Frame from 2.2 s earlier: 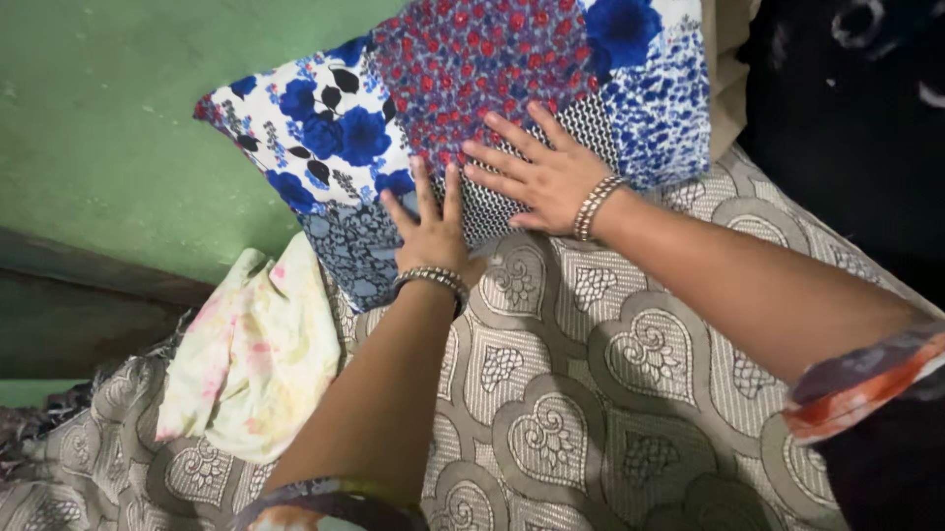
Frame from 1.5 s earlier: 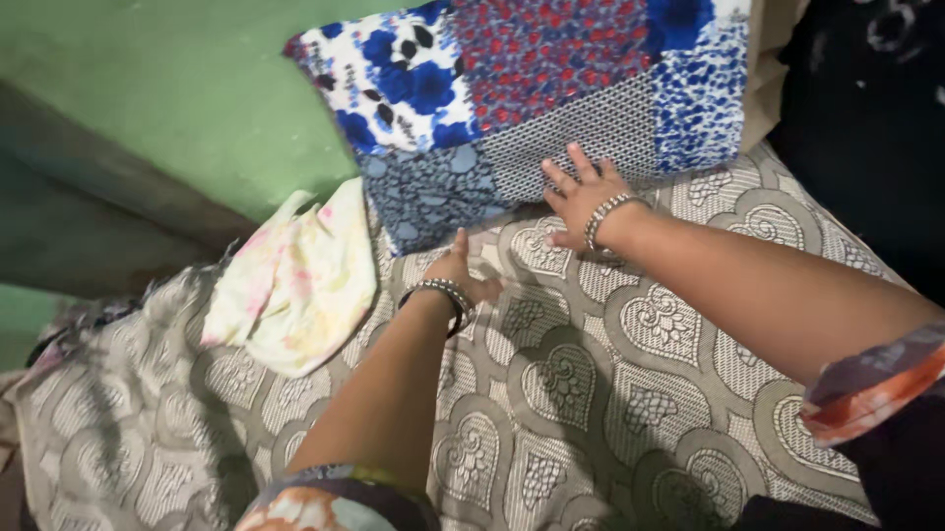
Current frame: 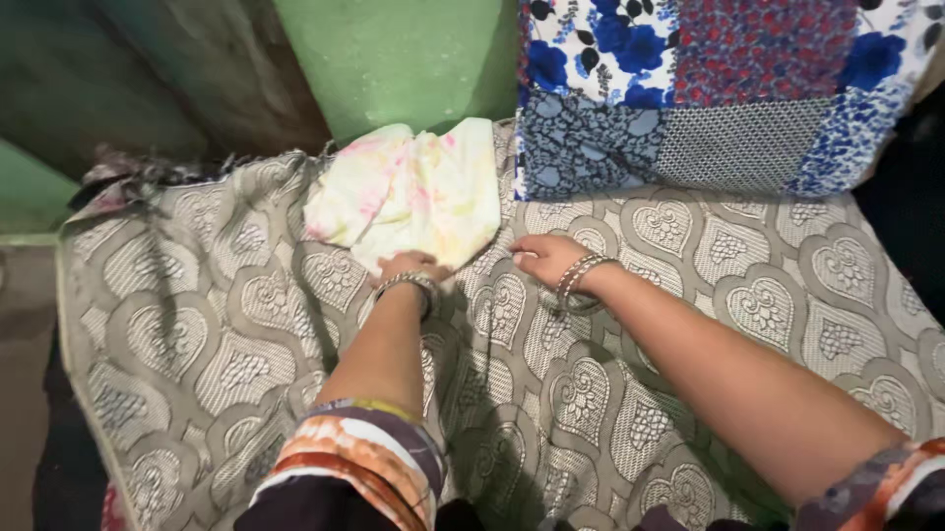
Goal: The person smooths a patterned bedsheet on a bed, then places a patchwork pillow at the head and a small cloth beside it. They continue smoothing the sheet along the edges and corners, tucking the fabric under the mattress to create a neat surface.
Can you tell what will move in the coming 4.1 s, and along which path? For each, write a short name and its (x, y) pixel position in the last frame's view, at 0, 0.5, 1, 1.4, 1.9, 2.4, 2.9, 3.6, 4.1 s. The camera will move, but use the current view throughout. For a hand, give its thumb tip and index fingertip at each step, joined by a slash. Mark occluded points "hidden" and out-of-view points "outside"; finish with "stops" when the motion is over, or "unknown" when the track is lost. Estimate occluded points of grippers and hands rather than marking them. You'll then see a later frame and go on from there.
small white cloth with pink and yellow print: (411, 195) (461, 156) (582, 138) (576, 146) (568, 139) hidden hidden hidden hidden
left hand: (451, 274)/(430, 265) (552, 166)/(545, 178) (587, 139)/(575, 128) (584, 128)/(572, 104) (557, 138)/(561, 102) (65, 90)/outside (464, 131)/(457, 142) (415, 210)/(405, 209) (436, 252)/(409, 237)
right hand: (517, 261)/(514, 250) (533, 223)/(547, 149) (600, 130)/(587, 105) (628, 146)/(598, 110) (589, 166)/(588, 128) (558, 138)/(556, 120) (540, 157)/(530, 149) (520, 225)/(518, 215) (484, 273)/(512, 236)

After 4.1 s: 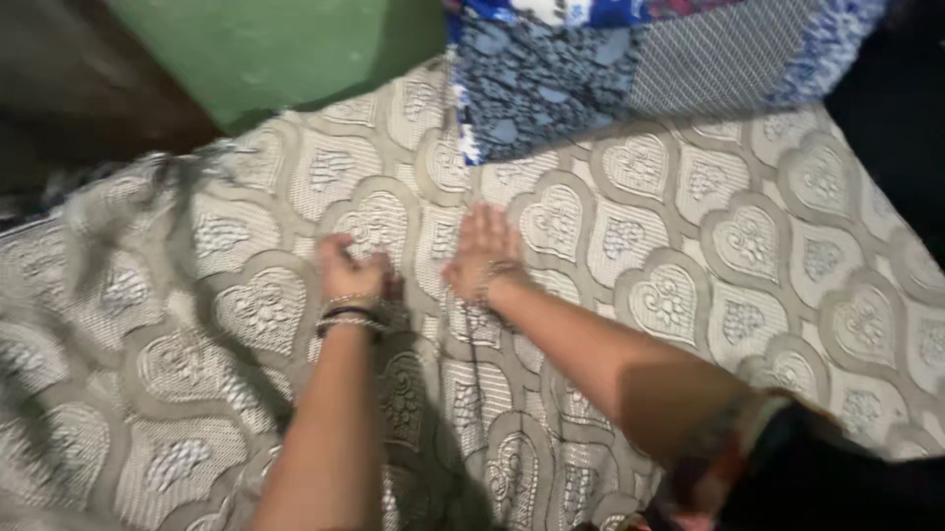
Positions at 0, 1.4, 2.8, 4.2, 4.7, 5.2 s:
grey heart-patterned bedsheet: (472, 339) (423, 355) (375, 267) (258, 284) (239, 286) (268, 269)
left hand: (381, 248)/(343, 236) (385, 230)/(330, 210) (282, 97)/(252, 88) (305, 97)/(287, 93) (274, 88)/(252, 89) (193, 172)/(156, 171)
right hand: (446, 265)/(469, 211) (372, 171)/(371, 160) (382, 129)/(384, 117) (322, 92)/(340, 96) (288, 138)/(294, 127) (261, 134)/(283, 127)

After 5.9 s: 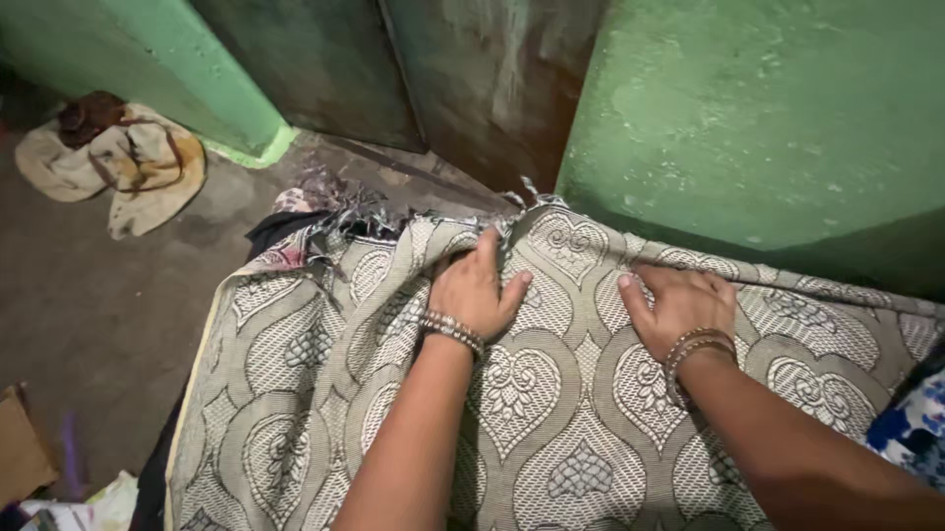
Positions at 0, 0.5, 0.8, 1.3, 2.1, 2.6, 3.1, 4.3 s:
grey heart-patterned bedsheet: (539, 391) (515, 368) (513, 352) (506, 358) (463, 375) (438, 360) (427, 348) (438, 374)
left hand: (522, 276)/(485, 231) (524, 263)/(479, 209) (527, 273)/(489, 224) (513, 233)/(494, 203) (378, 256)/(337, 224) (308, 191)/(296, 194) (338, 206)/(287, 161) (391, 229)/(359, 205)
right hand: (625, 282)/(638, 272) (626, 284)/(639, 274) (626, 266)/(640, 277) (506, 243)/(510, 241) (475, 237)/(505, 249) (477, 233)/(494, 223) (479, 230)/(493, 193) (480, 229)/(499, 246)

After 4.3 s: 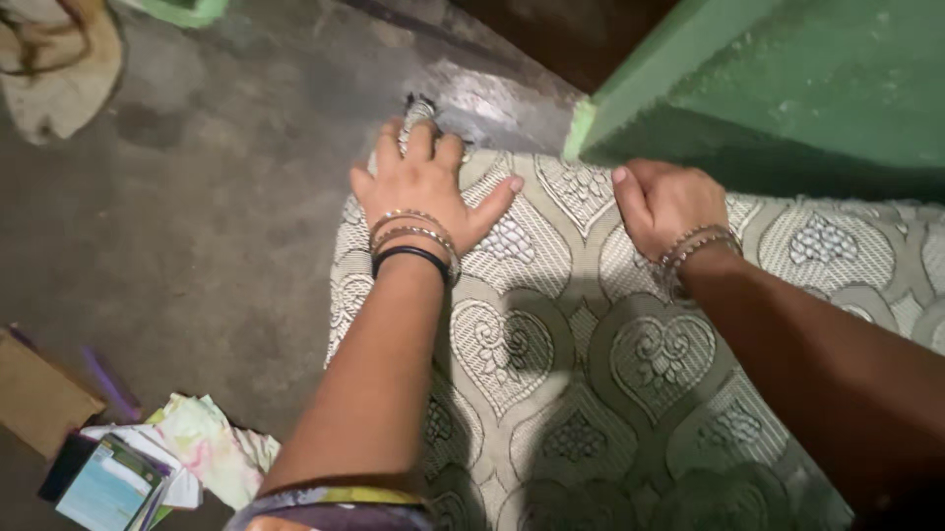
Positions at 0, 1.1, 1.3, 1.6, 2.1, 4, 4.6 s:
grey heart-patterned bedsheet: (591, 361) (622, 307) (623, 335) (625, 343) (618, 332) outside (569, 415)
left hand: (514, 188)/(452, 146) (514, 175)/(469, 151) (511, 184)/(466, 157) stops
right hand: (621, 175)/(632, 189) (617, 174)/(628, 196) (616, 176)/(622, 204) (645, 186)/(640, 200) (626, 213)/(681, 175) (563, 360)/(641, 353) outside

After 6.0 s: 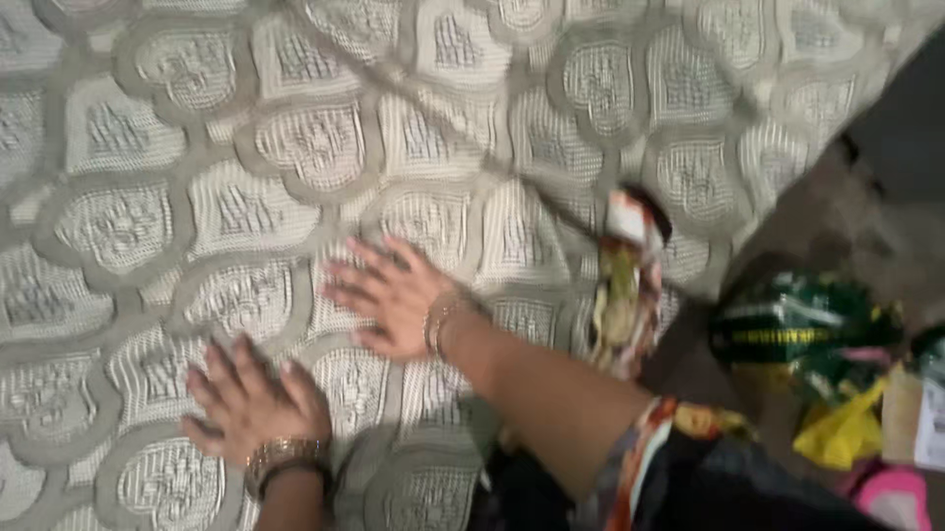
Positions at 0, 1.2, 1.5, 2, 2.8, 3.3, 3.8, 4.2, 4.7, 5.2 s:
grey heart-patterned bedsheet: (399, 207) (338, 275) (313, 281) (320, 248) (346, 219) (306, 253) (282, 323) (269, 347) (217, 395) (219, 405)
left hand: (288, 367)/(237, 339) (298, 419)/(284, 410) (381, 440)/(364, 415) (356, 442)/(349, 438) (324, 463)/(326, 457) (332, 465)/(322, 458) (332, 472)/(323, 469) (334, 463)/(325, 461) stops
right hand: (354, 341)/(327, 288) (439, 373)/(412, 351) (490, 362)/(482, 339) (487, 411)/(478, 403) (443, 492)/(444, 473) (388, 479)/(380, 412) (396, 486)/(386, 425) (403, 473)/(389, 418) (403, 468)/(384, 425) (401, 467)/(384, 426)

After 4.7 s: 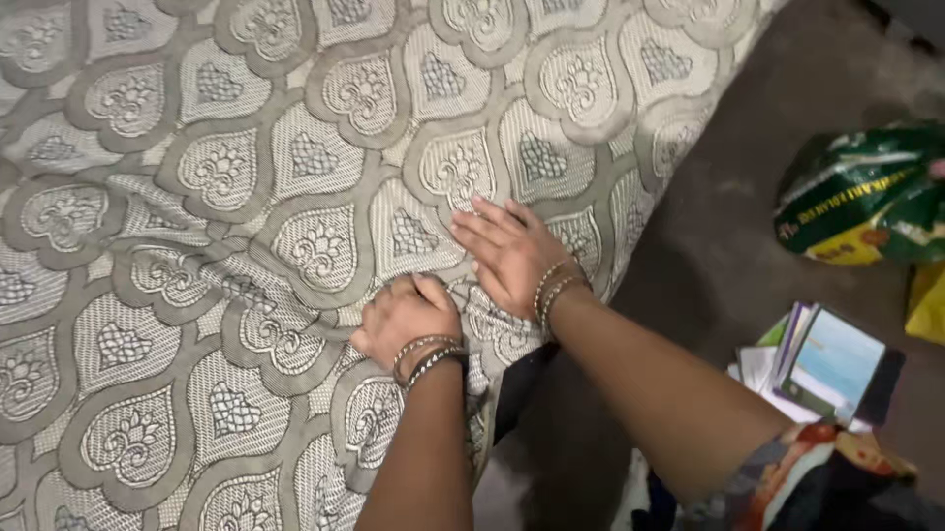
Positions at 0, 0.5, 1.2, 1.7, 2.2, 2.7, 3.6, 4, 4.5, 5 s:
grey heart-patterned bedsheet: (310, 207) (313, 217) (306, 275) (291, 313) (277, 357) (223, 400) (244, 427) (304, 405) (233, 469) (241, 469)
left hand: (420, 277)/(412, 286) (420, 276)/(415, 288) (409, 354)/(374, 362) (435, 450)/(393, 419) (443, 460)/(389, 418) outside/(348, 513) outside outside outside outside
right hand: (480, 266)/(455, 227) (478, 268)/(455, 230) (479, 266)/(454, 228) (474, 264)/(460, 229) (493, 445)/(455, 418) (462, 444)/(422, 428) (465, 530)/(442, 500) outside outside outside

